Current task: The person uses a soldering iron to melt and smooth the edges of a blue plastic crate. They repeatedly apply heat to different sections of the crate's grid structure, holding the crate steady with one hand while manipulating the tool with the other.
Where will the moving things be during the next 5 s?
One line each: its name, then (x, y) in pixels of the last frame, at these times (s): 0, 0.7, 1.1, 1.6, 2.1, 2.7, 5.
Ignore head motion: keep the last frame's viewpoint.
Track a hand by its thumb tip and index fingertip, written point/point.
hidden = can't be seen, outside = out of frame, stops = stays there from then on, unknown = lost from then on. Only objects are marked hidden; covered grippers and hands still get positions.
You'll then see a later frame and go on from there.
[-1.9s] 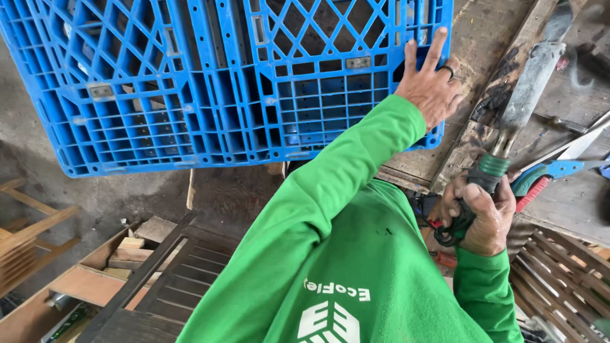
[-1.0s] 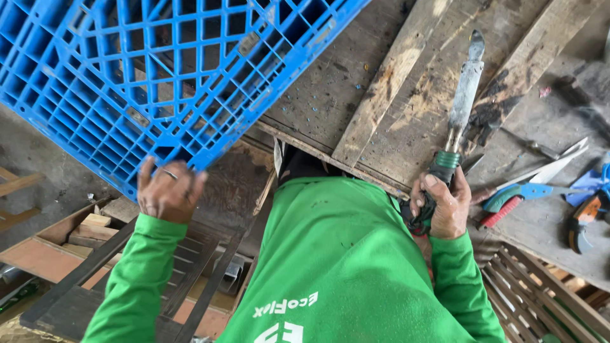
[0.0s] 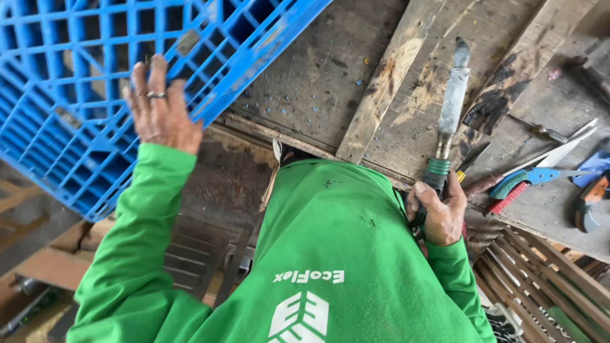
blue plastic pallet crate: (114, 62) (158, 61) (236, 72) (236, 72) (184, 98) (181, 94) hidden
green-handled soldering iron: (443, 148) (444, 140) (359, 138) (344, 144) (343, 112) (326, 85) (327, 125)
left hand: (203, 117)/(181, 89) (150, 113)/(119, 85) (298, 147)/(294, 141) (262, 147)/(260, 137) (251, 148)/(236, 130) (263, 140)/(256, 131) unknown
right hand: (419, 185)/(425, 170) (420, 177)/(427, 169) (355, 180)/(358, 153) (339, 184)/(343, 155) (331, 152)/(338, 131) (312, 122)/(323, 106) (324, 149)/(326, 137)

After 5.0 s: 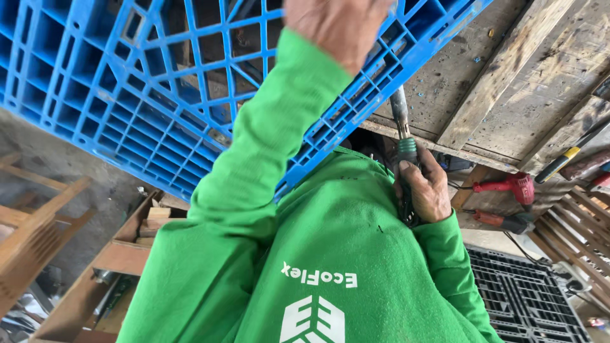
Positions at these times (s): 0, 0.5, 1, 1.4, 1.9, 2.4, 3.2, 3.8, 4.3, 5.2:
blue plastic pallet crate: hidden (210, 37) (223, 29) (234, 48) stops
green-handled soldering iron: (404, 131) (411, 127) (403, 112) (407, 119) (403, 118) (402, 115) (404, 117) (410, 126) stops
right hand: (403, 166)/(402, 143) (407, 166)/(411, 138) (393, 159)/(397, 128) (404, 169)/(413, 130) (398, 168)/(411, 130) (398, 164)/(408, 126) (401, 167)/(412, 130) (409, 173)/(419, 138) (409, 173)/(421, 138) (413, 176)/(417, 137)

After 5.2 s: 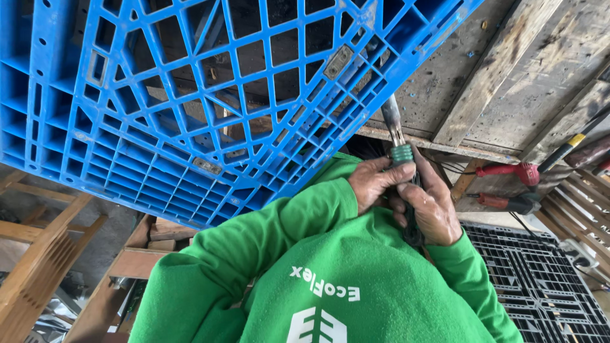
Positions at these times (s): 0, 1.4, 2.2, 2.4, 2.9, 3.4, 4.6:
green-handled soldering iron: (397, 136) (392, 132) (397, 133) (399, 135) (394, 133) (385, 121) (390, 140)
left hand: (409, 168)/(411, 176) (399, 157)/(401, 162) (404, 162)/(404, 167) (409, 164)/(407, 171) (406, 158)/(401, 165) (398, 145)/(395, 152) (408, 168)/(405, 167)
right hand: (405, 189)/(408, 147) (394, 180)/(405, 138) (394, 181)/(411, 142) (398, 184)/(413, 144) (393, 178)/(405, 140) (388, 168)/(395, 131) (399, 187)/(401, 147)

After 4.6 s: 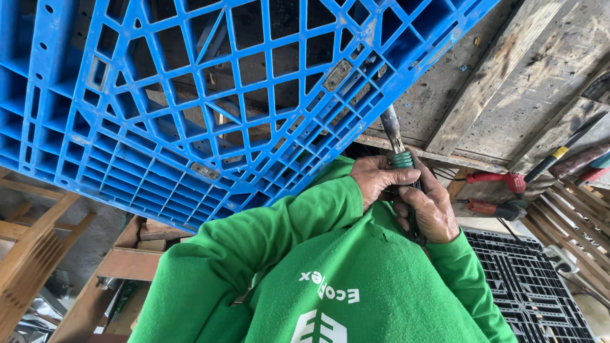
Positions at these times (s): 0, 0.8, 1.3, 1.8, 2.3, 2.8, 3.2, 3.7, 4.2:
green-handled soldering iron: (397, 145) (397, 143) (396, 139) (387, 128) (395, 136) (402, 139) (402, 135) (392, 124) (398, 128)
left hand: (415, 173)/(412, 172) (414, 172)/(409, 172) (410, 168)/(407, 170) (403, 151)/(398, 158) (409, 160)/(404, 164) (412, 169)/(410, 166) (416, 161)/(412, 165) (406, 149)/(398, 150) (412, 154)/(405, 156)
right hand: (406, 191)/(408, 152) (401, 188)/(410, 150) (399, 185)/(406, 146) (395, 174)/(397, 139) (398, 180)/(406, 142) (405, 184)/(414, 147) (409, 179)/(406, 148) (402, 171)/(398, 141) (407, 175)/(403, 147)

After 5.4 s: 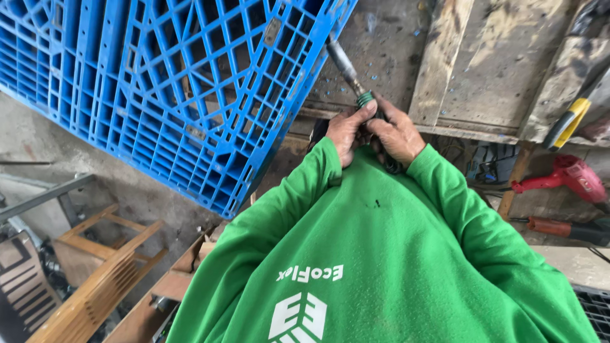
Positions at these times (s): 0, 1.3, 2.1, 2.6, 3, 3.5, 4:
blue plastic pallet crate: (162, 71) outside (209, 11) (229, 52) (214, 47) (184, 82) (207, 101)
green-handled soldering iron: (358, 88) (537, 159) (438, 179) (491, 199) (540, 177) (534, 175) (538, 161)
left hand: (370, 105)/(372, 111) outside (322, 63)/(288, 41) (424, 160)/(435, 132) (435, 106)/(444, 67) (463, 50)/(441, 8) (415, 114)/(399, 92)
right hand: (371, 124)/(372, 96) (496, 201)/(522, 172) (425, 219)/(444, 187) (463, 233)/(478, 210) (512, 216)/(521, 191) (511, 219)/(519, 194) (512, 210)/(525, 181)

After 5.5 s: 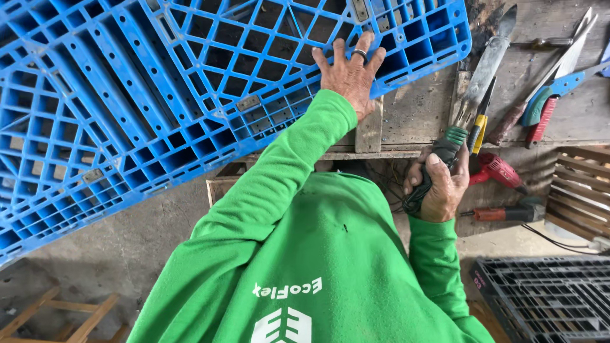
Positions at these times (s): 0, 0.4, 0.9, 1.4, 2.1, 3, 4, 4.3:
blue plastic pallet crate: (181, 86) (165, 75) (186, 122) (211, 153) (227, 138) (209, 135) (206, 144) (215, 151)
green-handled soldering iron: (463, 116) (458, 110) (442, 131) (387, 123) (385, 139) (350, 121) (359, 129) (366, 129)
left hand: (369, 107)/(380, 46) (355, 82)/(365, 27) (278, 195)/(296, 165) (220, 207)/(166, 216) (136, 193)/(146, 182) (256, 138)/(248, 129) (268, 144)/(261, 133) (264, 141)/(260, 133)
right hand: (433, 156)/(453, 127) (435, 156)/(448, 131) (430, 171)/(438, 147) (387, 156)/(386, 152) (389, 173)/(390, 158) (350, 127)/(344, 117) (350, 118)/(353, 120) (357, 116)/(361, 123)

